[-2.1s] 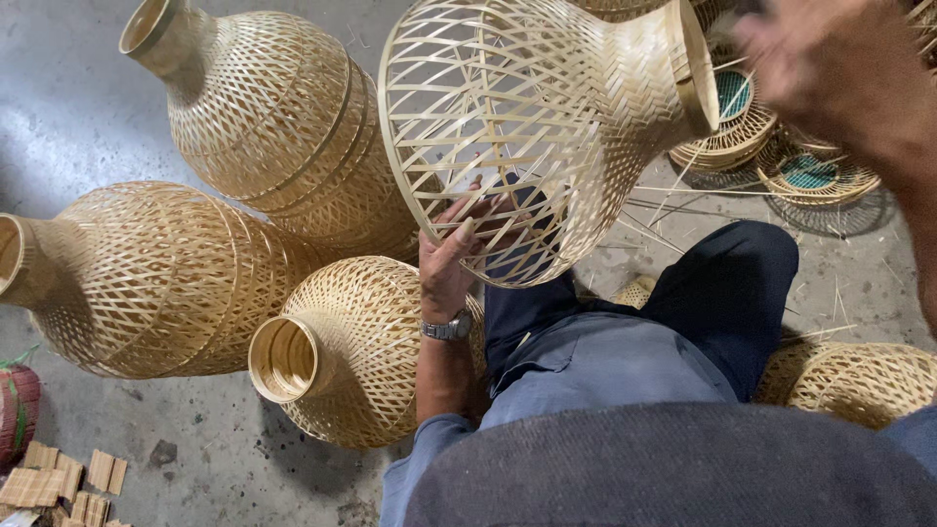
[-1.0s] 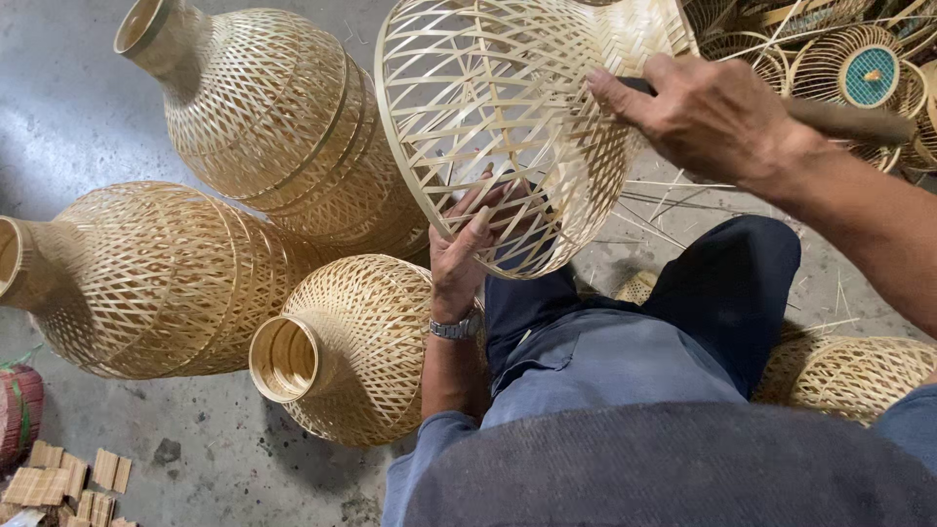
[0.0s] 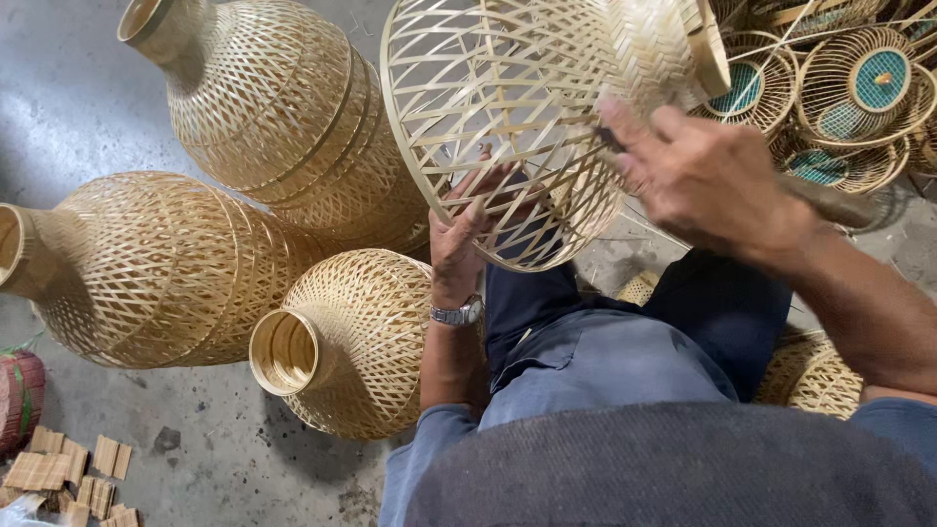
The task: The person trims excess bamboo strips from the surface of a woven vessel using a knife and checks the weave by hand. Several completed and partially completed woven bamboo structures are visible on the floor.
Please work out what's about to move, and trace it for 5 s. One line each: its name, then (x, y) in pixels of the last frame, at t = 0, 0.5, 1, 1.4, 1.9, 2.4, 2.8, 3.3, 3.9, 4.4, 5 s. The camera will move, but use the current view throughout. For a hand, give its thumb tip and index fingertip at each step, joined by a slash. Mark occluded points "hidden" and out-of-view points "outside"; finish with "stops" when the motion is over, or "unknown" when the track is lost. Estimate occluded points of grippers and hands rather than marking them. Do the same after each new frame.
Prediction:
pale woven bamboo vessel: (545, 100) (550, 97) (563, 108) (564, 102) (585, 118) (597, 97) (614, 81) (620, 80) (627, 75) (623, 67) (617, 65)
knife with wooden handle: (739, 179) (722, 176) (690, 205) (666, 202) (660, 192) (807, 68) (801, 30) (803, 17) (819, 12) (835, 13) (841, 63)
left hand: (474, 203)/(485, 157) (480, 206)/(496, 159) (454, 178)/(505, 137) (466, 177)/(516, 139) (484, 183)/(524, 138) (498, 197)/(516, 142) (495, 143)/(507, 135) (508, 133)/(466, 112) (561, 143)/(543, 120) (566, 151)/(553, 116) (468, 117)/(499, 107)
right hand: (617, 166)/(614, 103) (583, 174)/(561, 118) (570, 207)/(549, 145) (557, 215)/(539, 143) (548, 222)/(529, 154) (731, 65)/(762, 53) (744, 43)/(750, 38) (746, 23)/(779, 37) (753, 24)/(800, 42) (774, 14)/(803, 32) (742, 52)/(778, 62)

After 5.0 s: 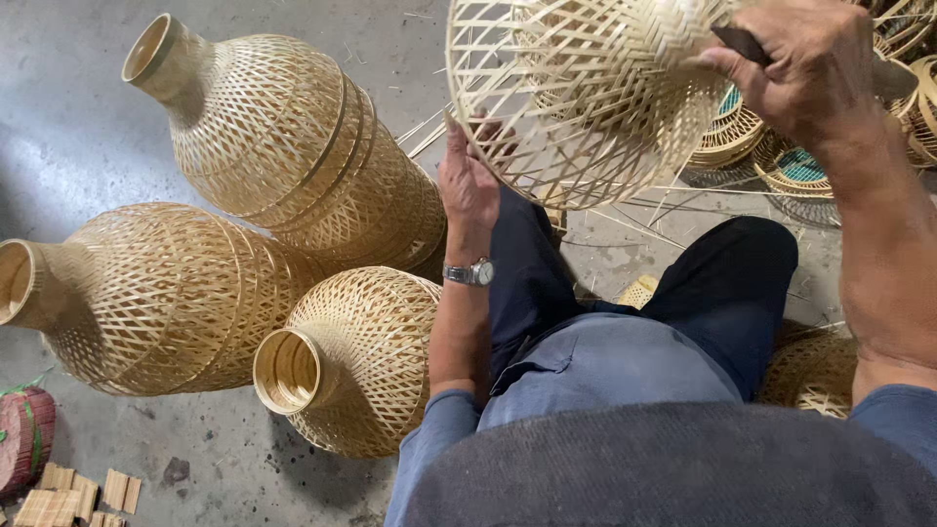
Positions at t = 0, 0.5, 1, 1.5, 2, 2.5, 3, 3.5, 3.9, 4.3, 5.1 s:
pale woven bamboo vessel: (593, 76) (581, 82) (580, 100) (580, 104) (582, 98) (591, 97) (593, 95) (598, 94) (597, 98) (597, 105) (589, 111)
knife with wooden handle: (805, 62) (791, 55) (768, 63) (768, 63) (782, 66) (777, 85) (776, 102) (770, 113) (781, 104) (778, 106) (787, 115)
left hand: (454, 134)/(484, 122) (463, 162)/(479, 150) (464, 182)/(527, 146) (469, 175)/(532, 142) (468, 184)/(526, 149) (450, 177)/(528, 141) (453, 174)/(522, 148) (461, 152)/(480, 131) (464, 165)/(505, 138) (471, 168)/(518, 127) (452, 156)/(507, 107)
right hand: (710, 57)/(746, 65) (742, 45)/(754, 69) (720, 53)/(723, 67) (720, 55)/(723, 66) (735, 63)/(741, 71) (740, 77)/(746, 81) (729, 91)/(745, 84) (723, 117)/(748, 134) (734, 97)/(741, 110) (732, 100)/(745, 106) (747, 98)/(738, 110)

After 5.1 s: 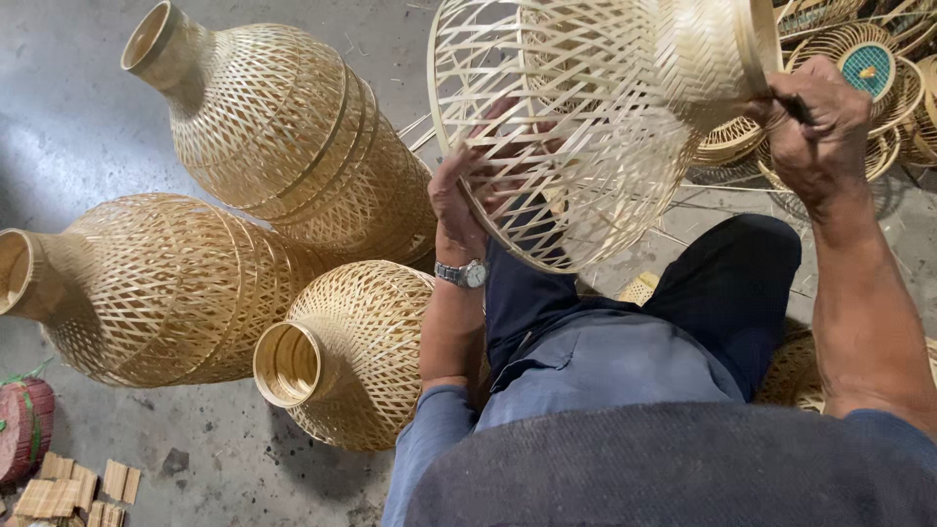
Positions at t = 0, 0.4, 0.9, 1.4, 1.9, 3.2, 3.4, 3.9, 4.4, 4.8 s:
pale woven bamboo vessel: (597, 105) (599, 119) (595, 131) (566, 130) (550, 148) (534, 161) (531, 164) (548, 171) (577, 139) (590, 118)
knife with wooden handle: (799, 111) (797, 108) (786, 172) (716, 254) (623, 241) (596, 268) (596, 274) (674, 210) (760, 138) (786, 141)
left hand: (456, 150)/(512, 99) (471, 128)/(522, 99) (481, 133)/(523, 108) (476, 163)/(515, 130) (480, 188)/(515, 154) (480, 222)/(521, 185) (487, 214)/(515, 188) (509, 249)/(534, 219) (462, 192)/(507, 173) (492, 165)/(482, 150)
right hand: (759, 94)/(749, 106) (744, 99)/(743, 96) (756, 108)/(768, 95) (707, 209)/(686, 209) (575, 237)/(554, 185) (532, 276)/(562, 206) (533, 282)/(561, 210) (662, 130)/(701, 98) (710, 107)/(710, 84) (726, 106)/(733, 90)

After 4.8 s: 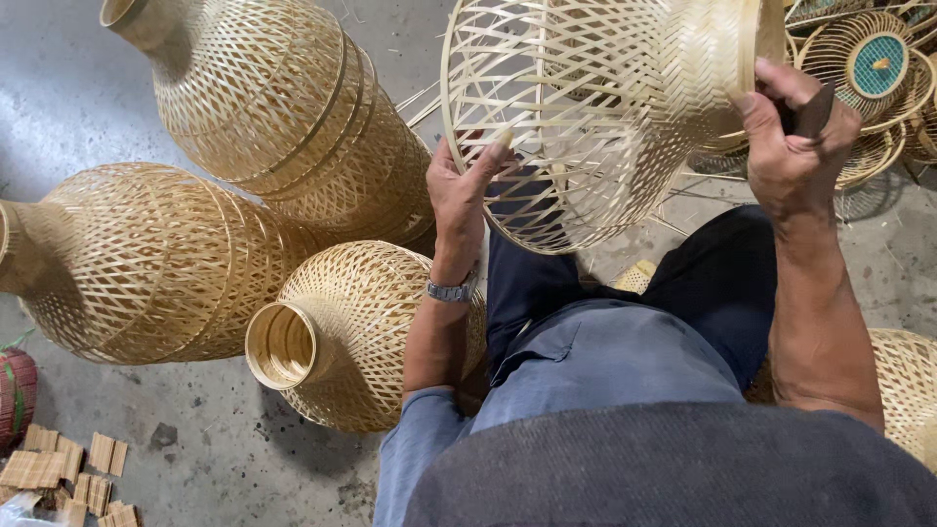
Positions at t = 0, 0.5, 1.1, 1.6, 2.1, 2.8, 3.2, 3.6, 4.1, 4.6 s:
pale woven bamboo vessel: (603, 100) (610, 96) (607, 100) (602, 123) (573, 80) (594, 75) (590, 84) (605, 84) (621, 101) (629, 81)
knife with wooden handle: (805, 129) (824, 133) (833, 131) (830, 72) (731, 151) (706, 170) (688, 201) (747, 171) (859, 66) hidden
left hand: (499, 146)/(488, 130) (480, 155)/(483, 125) (496, 175)/(529, 143) (497, 157)/(534, 127) (544, 199)/(565, 148) (544, 216)/(568, 169) (502, 173)/(531, 126) (510, 194)/(539, 145) (498, 209)/(540, 171) (489, 164)/(546, 119)
right hand: (745, 91)/(754, 74) (755, 101)/(765, 83) (764, 103)/(777, 80) (790, 66)/outside (744, 126)/(708, 106) (697, 169)/(687, 124) (648, 191)/(655, 136) (708, 154)/(733, 85) (803, 68)/(810, 63) outside/(831, 14)

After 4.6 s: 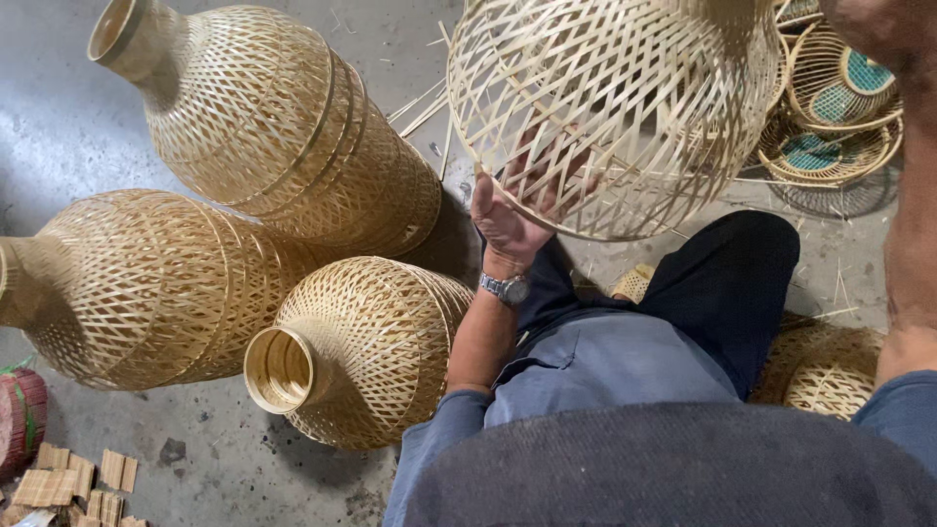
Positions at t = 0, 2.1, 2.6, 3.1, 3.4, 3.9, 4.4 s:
pale woven bamboo vessel: (615, 91) (595, 106) (590, 108) (592, 110) (592, 109) (589, 108) (592, 120)
knife with wooden handle: hidden hidden hidden hidden hidden (828, 40) (783, 127)
left hand: (480, 177)/(535, 130) (456, 163)/(519, 123) (458, 164)/(521, 129) (461, 165)/(521, 126) (460, 168)/(521, 127) (464, 171)/(534, 132) (476, 175)/(523, 148)
right hand: (799, 0)/(811, 19) (807, 1)/(803, 35) outside/(803, 33) (815, 1)/(804, 41) outside/(797, 40) (812, 26)/(801, 55) (744, 99)/(741, 90)

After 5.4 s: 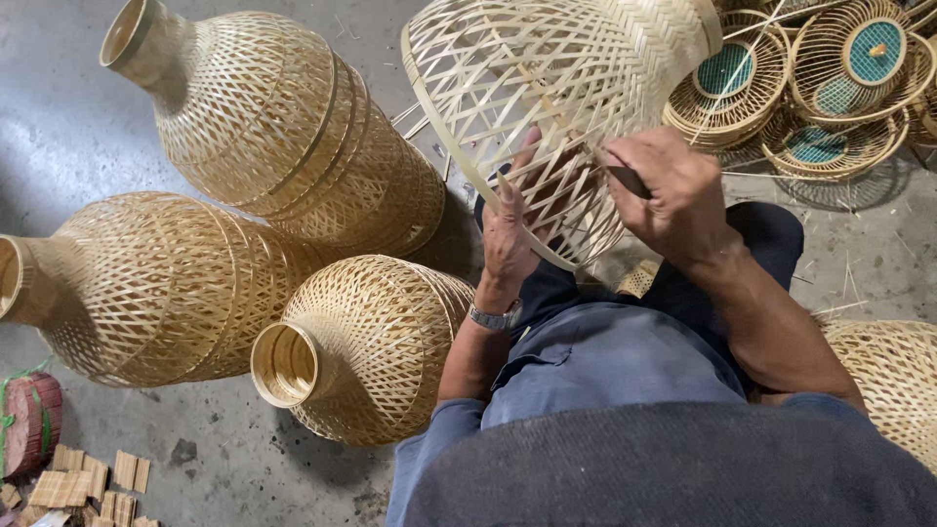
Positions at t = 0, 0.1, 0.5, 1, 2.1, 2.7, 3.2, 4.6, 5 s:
pale woven bamboo vessel: (556, 100) (546, 96) (520, 93) (526, 98) (514, 94) (548, 98) (552, 115) (516, 111) (525, 110)
knife with wooden handle: (644, 190) (635, 187) (643, 198) (638, 182) (613, 181) (621, 169) (679, 137) (675, 209) (668, 179)
left hand: (503, 181)/(538, 135) (506, 185)/(539, 138) (516, 203)/(536, 154) (510, 215)/(527, 163) (530, 225)/(546, 178) (492, 204)/(527, 157) (436, 182)/(478, 128) (391, 169)/(416, 117) (383, 164)/(410, 115)
right hand: (611, 161)/(609, 146) (602, 165)/(600, 146) (583, 181)/(591, 150) (609, 164)/(612, 141) (578, 164)/(576, 140) (584, 140)/(578, 138) (656, 117)/(655, 27) (594, 191)/(604, 129) (623, 167)/(631, 115)

